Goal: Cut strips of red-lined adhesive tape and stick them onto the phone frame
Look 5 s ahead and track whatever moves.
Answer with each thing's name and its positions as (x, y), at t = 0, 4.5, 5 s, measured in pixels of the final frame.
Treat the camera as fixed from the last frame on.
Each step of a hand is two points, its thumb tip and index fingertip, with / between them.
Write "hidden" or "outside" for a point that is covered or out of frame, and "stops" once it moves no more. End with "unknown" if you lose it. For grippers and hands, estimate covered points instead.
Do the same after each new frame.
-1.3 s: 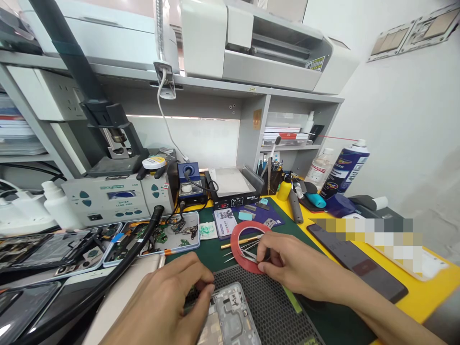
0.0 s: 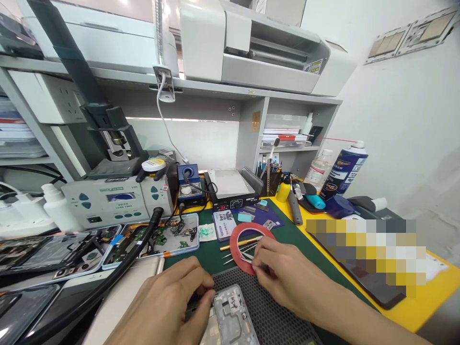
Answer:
black-handled scissors: hidden (287, 277) (301, 272)
left hand: (208, 290)/(214, 300) (166, 335)/outside (213, 280)/(211, 288)
right hand: (259, 266)/(260, 280) (312, 294)/(317, 295) (318, 290)/(321, 294)

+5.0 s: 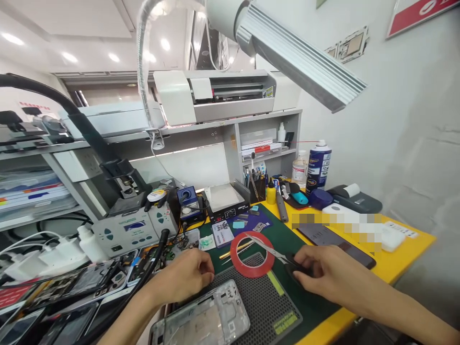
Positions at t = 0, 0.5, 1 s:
black-handled scissors: (283, 260) (287, 249) (286, 254)
right hand: (295, 272)/(300, 275) (291, 262)/(298, 264) (286, 260)/(290, 264)

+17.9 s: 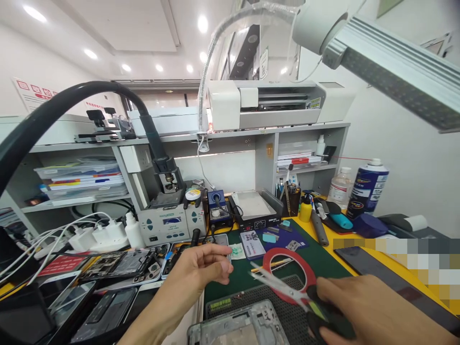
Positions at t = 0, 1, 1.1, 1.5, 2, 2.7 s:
red adhesive tape roll: (289, 274) (287, 273) (287, 268) (278, 254) (278, 248) (278, 248)
black-handled scissors: hidden (293, 243) (291, 239) (290, 232) (292, 249) (295, 242)
thin cut strip of tape: (230, 261) (225, 257) (225, 257) (226, 255) (226, 253) (248, 260)
left hand: (234, 263)/(235, 253) (227, 254)/(229, 246) (227, 255)/(229, 247) (227, 253)/(229, 245) (226, 253)/(230, 245) (235, 257)/(240, 245)

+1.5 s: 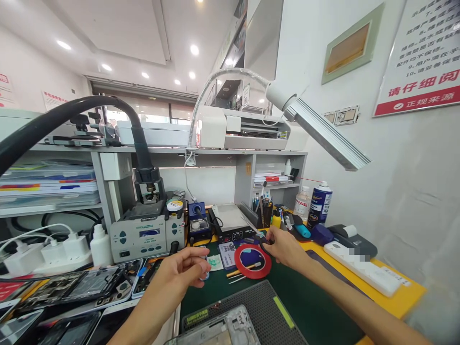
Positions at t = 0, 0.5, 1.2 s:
black-handled scissors: (263, 241) (265, 255) (266, 246)
thin cut strip of tape: (208, 261) (208, 259) (228, 263)
left hand: (210, 258)/(211, 253) (209, 258)/(212, 252) (217, 261)/(221, 251)
right hand: (263, 244)/(266, 242) (269, 262)/(274, 262) (228, 271)/(225, 274)

